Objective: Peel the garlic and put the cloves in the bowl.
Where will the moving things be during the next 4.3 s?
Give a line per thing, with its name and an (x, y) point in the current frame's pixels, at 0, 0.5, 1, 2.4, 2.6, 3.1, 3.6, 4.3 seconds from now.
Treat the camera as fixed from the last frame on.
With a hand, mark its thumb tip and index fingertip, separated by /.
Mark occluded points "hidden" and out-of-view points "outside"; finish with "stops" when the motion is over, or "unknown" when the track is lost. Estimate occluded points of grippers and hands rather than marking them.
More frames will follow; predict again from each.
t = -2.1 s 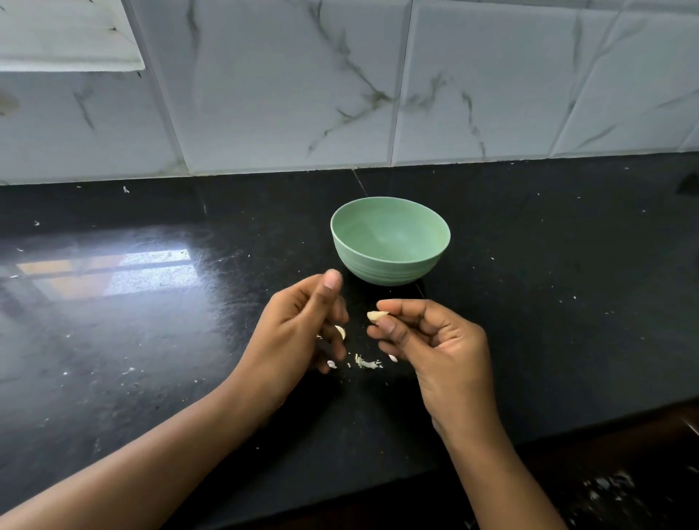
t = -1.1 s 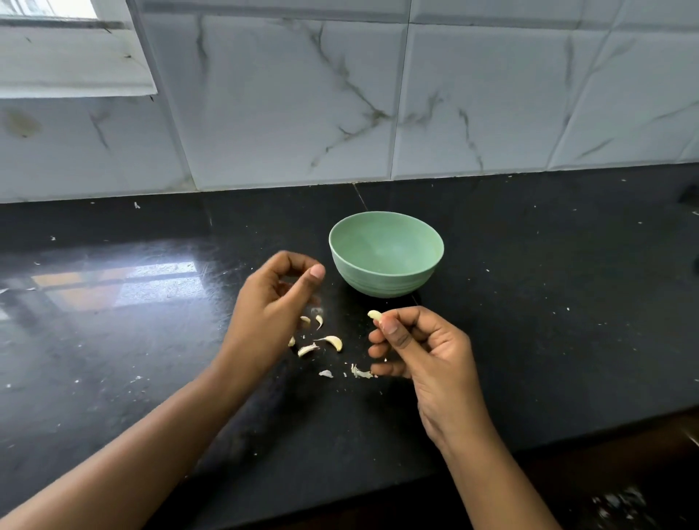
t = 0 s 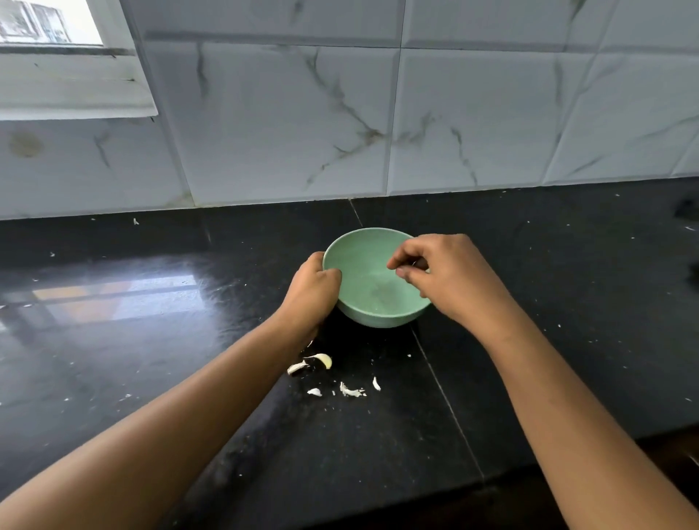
small garlic clove: (306, 340) (306, 340) hidden (391, 387) (386, 389) (373, 367) (359, 383) hidden
left hand: (331, 278)/(343, 260) (287, 283)/(294, 268) (273, 322)/(286, 305) (328, 366)/(338, 358) (322, 361)/(338, 346) (343, 386)/(357, 376) (336, 354)/(340, 349) (320, 399)/(325, 388)
right hand: (399, 266)/(386, 264) (326, 334)/(319, 329) (303, 322)/(306, 322) (392, 385)/(390, 383) (388, 386)/(386, 384) (378, 366)/(374, 366) (362, 383)/(357, 378) (366, 405)/(364, 404)

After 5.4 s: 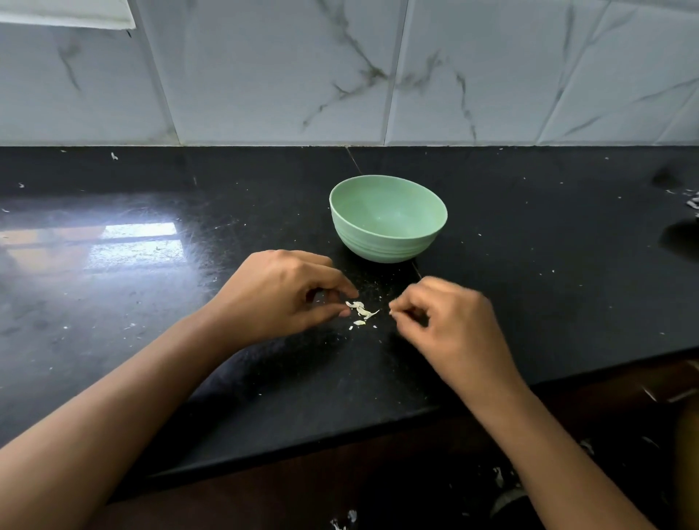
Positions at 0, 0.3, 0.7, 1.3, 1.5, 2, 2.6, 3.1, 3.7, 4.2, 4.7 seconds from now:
small garlic clove: hidden (370, 289) (365, 285) (362, 279) (361, 277) (360, 274) (339, 246) (346, 267) (347, 267) (354, 277) (353, 279)
left hand: (355, 306)/(361, 295) (362, 297)/(372, 266) (365, 300)/(369, 279) (362, 284)/(359, 278) (366, 285)/(360, 274) (364, 281)/(359, 262) (339, 256)/(342, 247) (349, 277)/(351, 263) (348, 278)/(348, 265) (355, 286)/(337, 262) (351, 291)/(336, 268)
right hand: (391, 317)/(391, 316) (375, 295)/(363, 282) (365, 290)/(369, 280) (361, 280)/(359, 287) (362, 277)/(357, 282) (357, 278)/(354, 284) (367, 279)/(366, 284) (373, 290)/(376, 290) (379, 262)/(362, 272) (356, 274)/(352, 280) (360, 279)/(357, 287)

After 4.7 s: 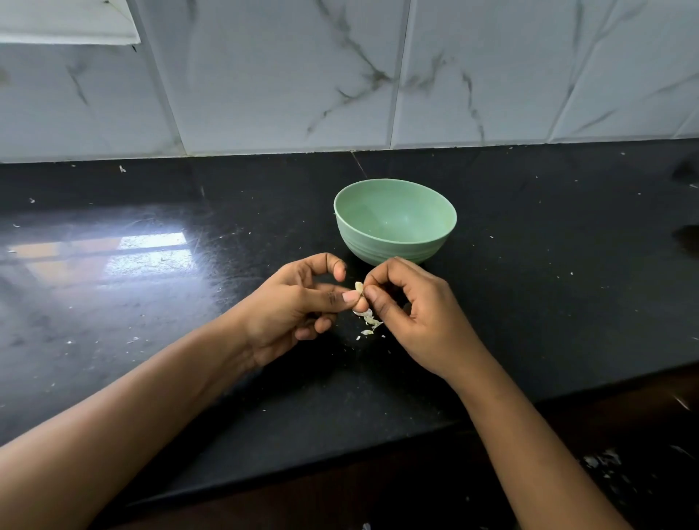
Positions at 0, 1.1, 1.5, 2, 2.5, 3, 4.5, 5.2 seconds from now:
small garlic clove: (359, 287) (363, 299) (365, 296) (371, 302) (376, 301) (379, 298) (377, 286) (375, 281)
left hand: (357, 300)/(341, 276) (368, 312)/(366, 290) (369, 309)/(368, 287) (374, 314)/(360, 287) (373, 307)/(365, 285) (379, 308)/(379, 297) (376, 294)/(374, 291) (373, 286)/(375, 295)
right hand: (367, 287)/(364, 296) (402, 292)/(392, 299) (386, 279)/(375, 283) (369, 304)/(373, 297) (376, 309)/(383, 305) (371, 308)/(379, 298) (381, 282)/(381, 293) (373, 288)/(374, 269)

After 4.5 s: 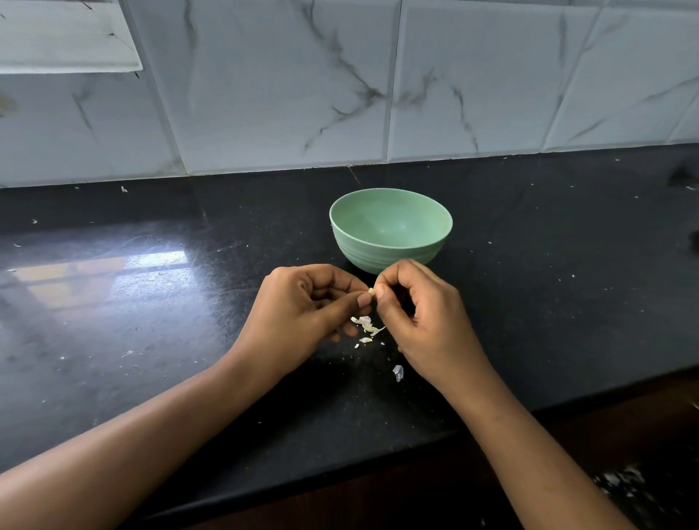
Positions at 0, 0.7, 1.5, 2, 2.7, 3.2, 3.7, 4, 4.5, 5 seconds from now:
small garlic clove: (372, 291) (371, 285) (373, 288) (370, 284) (359, 275) (370, 289) (366, 293) (378, 282) (375, 289) (375, 290)
left hand: (372, 298)/(370, 296) (368, 290)/(371, 299) (369, 289)/(369, 297) (367, 288)/(369, 294) (356, 278)/(360, 289) (365, 287)/(365, 298) (359, 286)/(354, 302) (354, 276)/(351, 300) (372, 296)/(373, 298) (358, 285)/(356, 293)
right hand: (377, 286)/(378, 298) (369, 293)/(369, 273) (374, 287)/(383, 290) (369, 289)/(376, 290) (381, 290)/(373, 284) (373, 290)/(371, 288) (370, 292)/(369, 290) (384, 280)/(384, 282) (380, 286)/(377, 291) (378, 292)/(376, 291)

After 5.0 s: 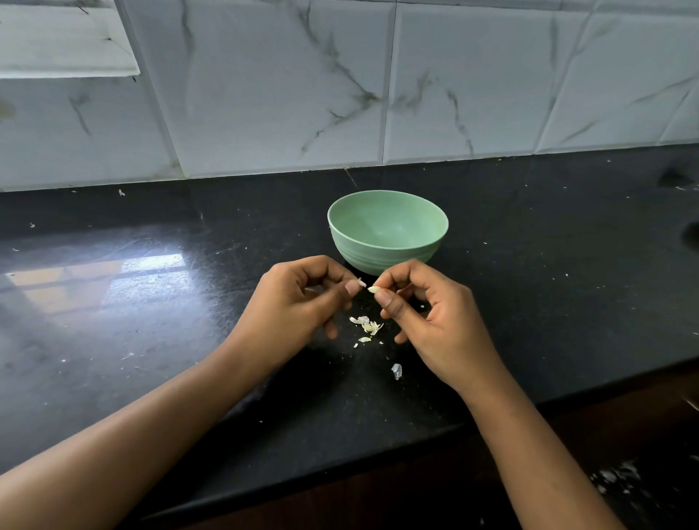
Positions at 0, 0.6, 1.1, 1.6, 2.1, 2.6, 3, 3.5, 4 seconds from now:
left hand: (357, 286)/(355, 293) (370, 326)/(358, 321) (357, 308)/(370, 285) (372, 301)/(379, 292) (358, 283)/(363, 292) (368, 287)/(370, 301) (365, 285)/(369, 296) (366, 285)/(369, 295) (359, 304)/(364, 287)
right hand: (377, 292)/(375, 291) (385, 288)/(388, 292) (390, 283)/(388, 291) (372, 291)/(372, 307) (376, 290)/(369, 276) (372, 292)/(376, 292) (371, 289)/(376, 290) (372, 287)/(372, 291) (383, 286)/(383, 292)

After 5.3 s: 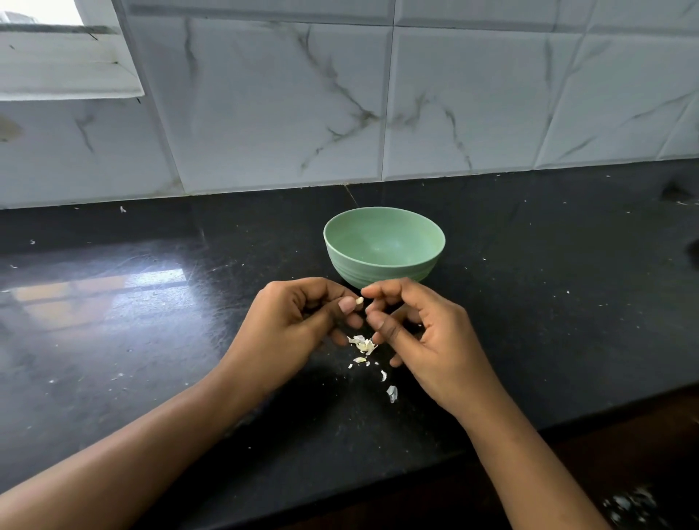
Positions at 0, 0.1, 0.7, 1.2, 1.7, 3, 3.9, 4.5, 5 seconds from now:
small garlic clove: (359, 301) (363, 304) (367, 312) (365, 309) hidden hidden (443, 246) (392, 285) hidden
left hand: (353, 301)/(361, 310) (356, 304)/(364, 316) (359, 308)/(363, 330) (363, 309)/(359, 328) (364, 300)/(353, 346) (369, 304)/(365, 336) (338, 261)/(346, 239) (341, 267)/(360, 231) (347, 236)/(351, 225)
right hand: (371, 313)/(360, 297) (365, 318)/(357, 294) (381, 310)/(371, 309) (364, 316)/(365, 315) (363, 322)/(364, 315) (362, 310)/(363, 309) (443, 252)/(445, 245) (412, 251)/(389, 249) (377, 294)/(346, 286)

